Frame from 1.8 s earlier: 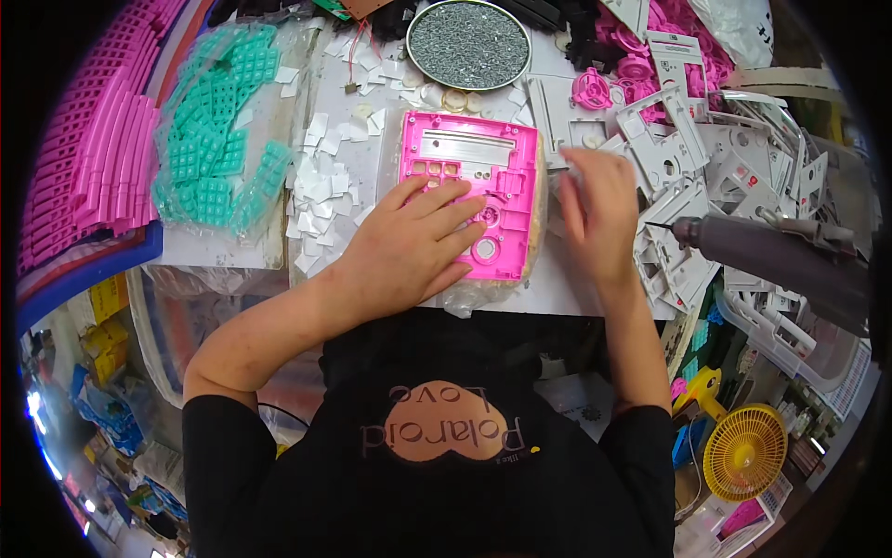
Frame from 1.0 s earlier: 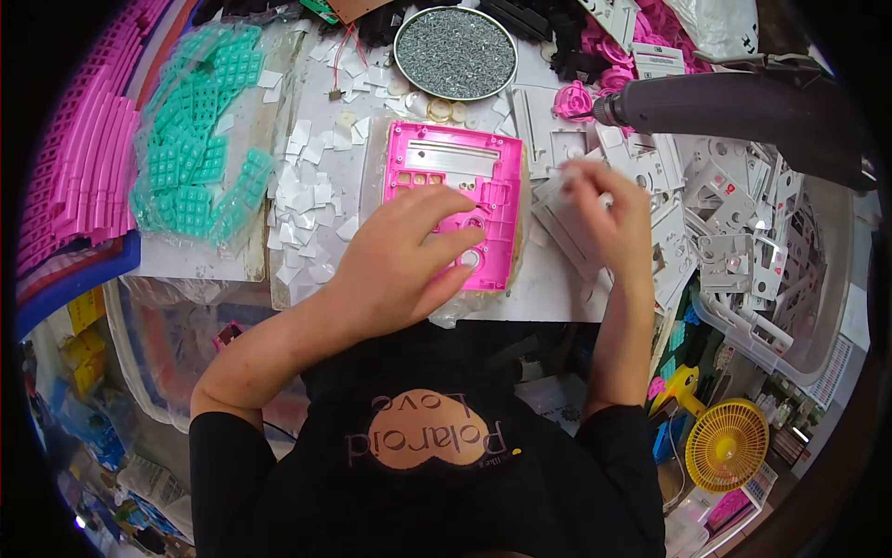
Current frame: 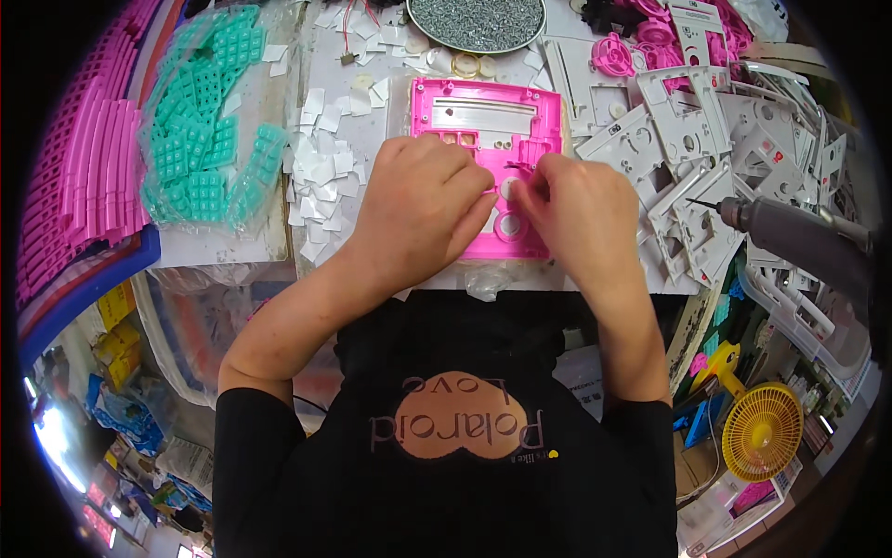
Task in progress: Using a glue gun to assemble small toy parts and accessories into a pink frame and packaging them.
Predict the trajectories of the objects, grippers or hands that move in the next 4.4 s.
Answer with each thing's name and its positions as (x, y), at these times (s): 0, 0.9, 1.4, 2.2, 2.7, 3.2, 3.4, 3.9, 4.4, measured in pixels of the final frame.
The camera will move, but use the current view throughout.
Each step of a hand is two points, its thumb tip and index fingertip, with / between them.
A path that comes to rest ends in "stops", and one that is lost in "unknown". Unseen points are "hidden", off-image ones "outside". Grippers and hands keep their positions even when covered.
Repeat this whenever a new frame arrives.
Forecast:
gray electric screwdriver: (801, 240) (732, 56) (763, 229) (722, 231) (665, 241) (801, 164) (791, 133) (814, 195) (814, 195)
teal rubber keypad: (261, 165) (261, 165) (261, 165) (261, 165) (261, 165) (264, 156) (268, 158) (445, 293) (425, 185)
left hand: (483, 197)/(482, 185) (481, 7)/(465, 7) (516, 181)/(532, 181) (503, 237)/(506, 203) (500, 224)/(493, 211) (252, 134)/(246, 112) (269, 162)/(258, 138) (448, 267)/(446, 173) (348, 181)/(340, 143)

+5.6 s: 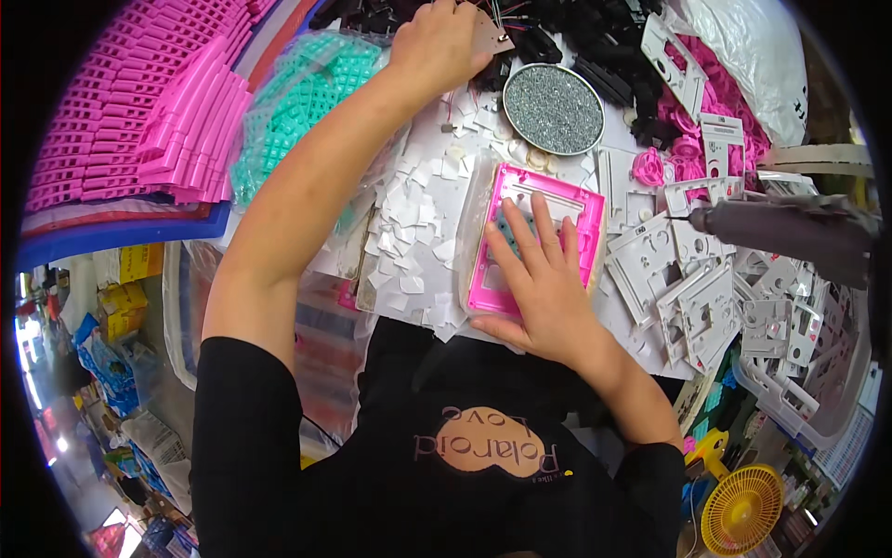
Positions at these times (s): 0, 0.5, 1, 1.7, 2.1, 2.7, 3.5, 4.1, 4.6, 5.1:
brown circuit board with wires: (485, 35) outside (380, 97) (405, 87) (364, 113) (374, 144) (384, 170) (372, 177) (530, 374) (540, 274)
left hand: (485, 38)/(465, 24) outside (353, 89)/(382, 65) (401, 129)/(400, 87) (373, 167)/(401, 175) (372, 187)/(403, 202) (396, 212)/(414, 193) (374, 223)/(394, 212) (488, 386)/(489, 374) (504, 345)/(515, 352)
right hand: (476, 319)/(493, 229) (542, 300)/(555, 248) (462, 182)/(469, 161) (430, 113)/(436, 86) (472, 125)/(468, 133) (509, 128)/(467, 132) (479, 152)/(474, 161) (535, 250)/(532, 252) (581, 384)/(590, 343) (543, 273)/(542, 244)

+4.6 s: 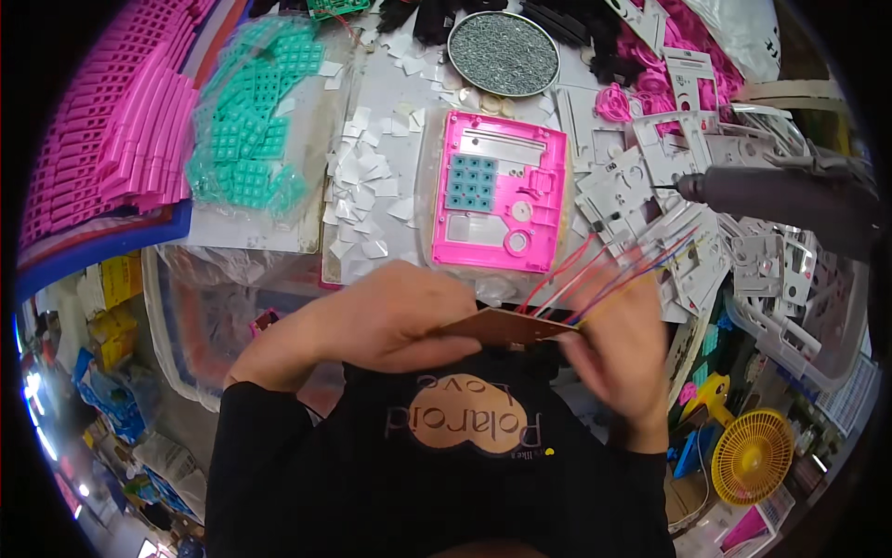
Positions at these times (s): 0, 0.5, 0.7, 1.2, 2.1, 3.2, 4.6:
gray electric screwdriver: (780, 197) (780, 197) (780, 197) (780, 197) (780, 197) (712, 204) (661, 165)
brown circuit board with wires: (507, 328) (510, 221) (490, 191) (488, 184) (485, 184) hidden (480, 188)
left hand: (464, 345)/(463, 333) (479, 301)/(493, 308) (467, 283)/(494, 270) (432, 262)/(431, 232) (488, 92)/(483, 85) (514, 213)/(512, 193) (483, 239)/(465, 228)
right hand: (567, 337)/(571, 289) (513, 220)/(510, 190) (489, 184)/(481, 155) (483, 179)/(493, 144) (474, 278)/(484, 197) (664, 221)/(677, 133) (555, 148)/(580, 115)

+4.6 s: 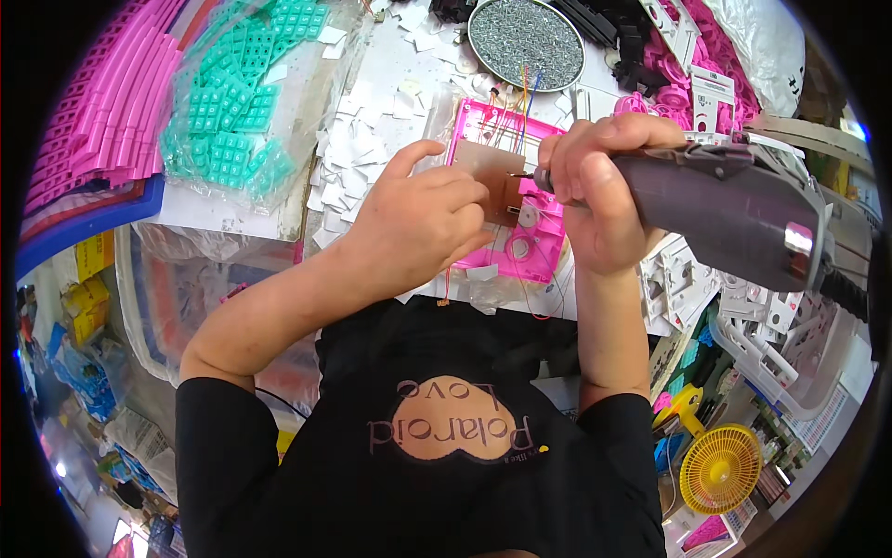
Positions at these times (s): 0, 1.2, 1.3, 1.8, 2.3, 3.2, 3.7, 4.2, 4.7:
gray electric screwdriver: (697, 202) (721, 246) (719, 242) (672, 247) (640, 259) (682, 245) (650, 151) (634, 130) (773, 155)
left hand: (478, 239)/(461, 226) (514, 182)/(517, 163) (519, 156)/(522, 135) (512, 28)/(505, 28) (479, 148)/(472, 127) (467, 222)/(459, 212) (456, 238)/(454, 223) (456, 258)/(460, 229) (464, 248)/(475, 240)
right hand: (584, 161)/(615, 128) (658, 244)/(665, 171) (653, 236)/(661, 167) (541, 243)/(567, 187) (479, 247)/(516, 211) (617, 285)/(618, 179) (503, 124)/(527, 95) (477, 126)/(506, 91) (583, 232)/(598, 206)

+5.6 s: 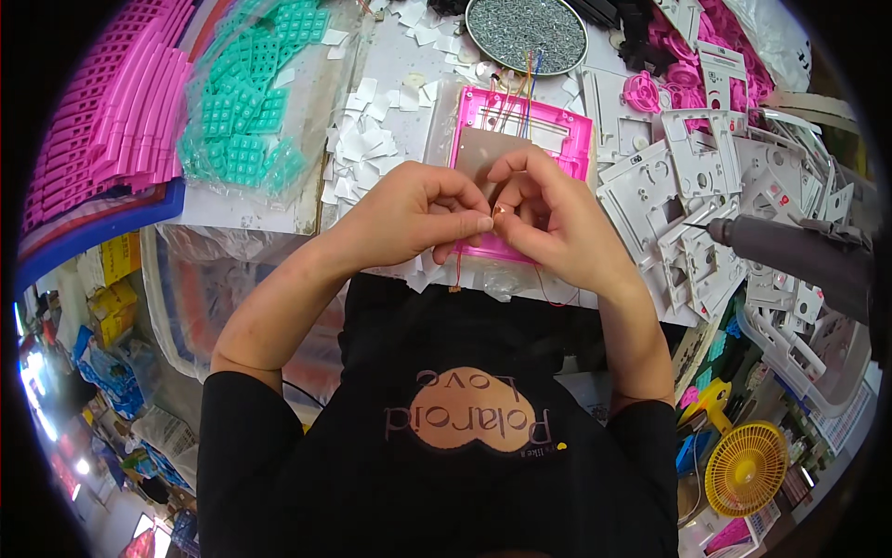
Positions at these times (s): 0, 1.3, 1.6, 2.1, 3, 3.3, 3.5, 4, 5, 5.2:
left hand: (481, 223)/(481, 226) (482, 216)/(481, 220) (487, 218)/(485, 213) (482, 207)/(487, 193) (439, 236)/(419, 210) (462, 293)/(442, 291) (438, 218)/(421, 223) (519, 241)/(526, 232) (453, 266)/(478, 219) (451, 262)/(479, 218)
right hand: (499, 219)/(497, 181) (501, 217)/(504, 193) (510, 218)/(510, 206) (495, 230)/(487, 219) (508, 256)/(484, 213) (508, 260)/(483, 208) (510, 266)/(489, 210) (539, 262)/(528, 228) (547, 269)/(556, 265) (550, 269)/(551, 258)

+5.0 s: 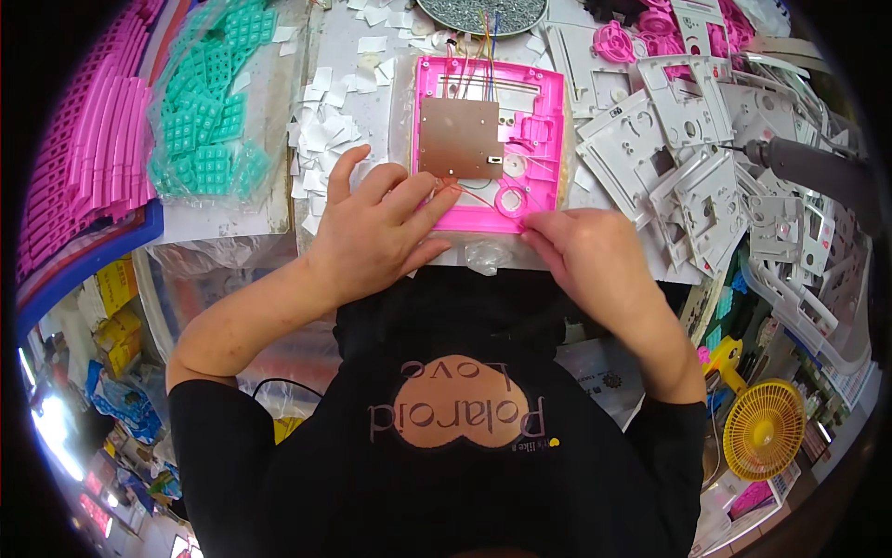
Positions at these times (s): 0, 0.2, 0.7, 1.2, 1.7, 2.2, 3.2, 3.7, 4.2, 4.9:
left hand: (435, 245)/(453, 193) (432, 242)/(454, 192) (426, 244)/(454, 193) (489, 284)/(528, 231) (495, 270)/(527, 228) (463, 132)/(460, 104) (491, 103)/(497, 87) (494, 110)/(494, 104) (505, 134)/(501, 127) (495, 94)/(496, 91)
right hand: (532, 237)/(542, 232) (536, 236)/(536, 224) (532, 238)/(528, 221) (540, 231)/(530, 222) (520, 102)/(528, 102) (482, 133)/(480, 119) (519, 116)/(525, 115) (511, 153)/(519, 149) (521, 156)/(522, 144) (532, 131)/(529, 124)

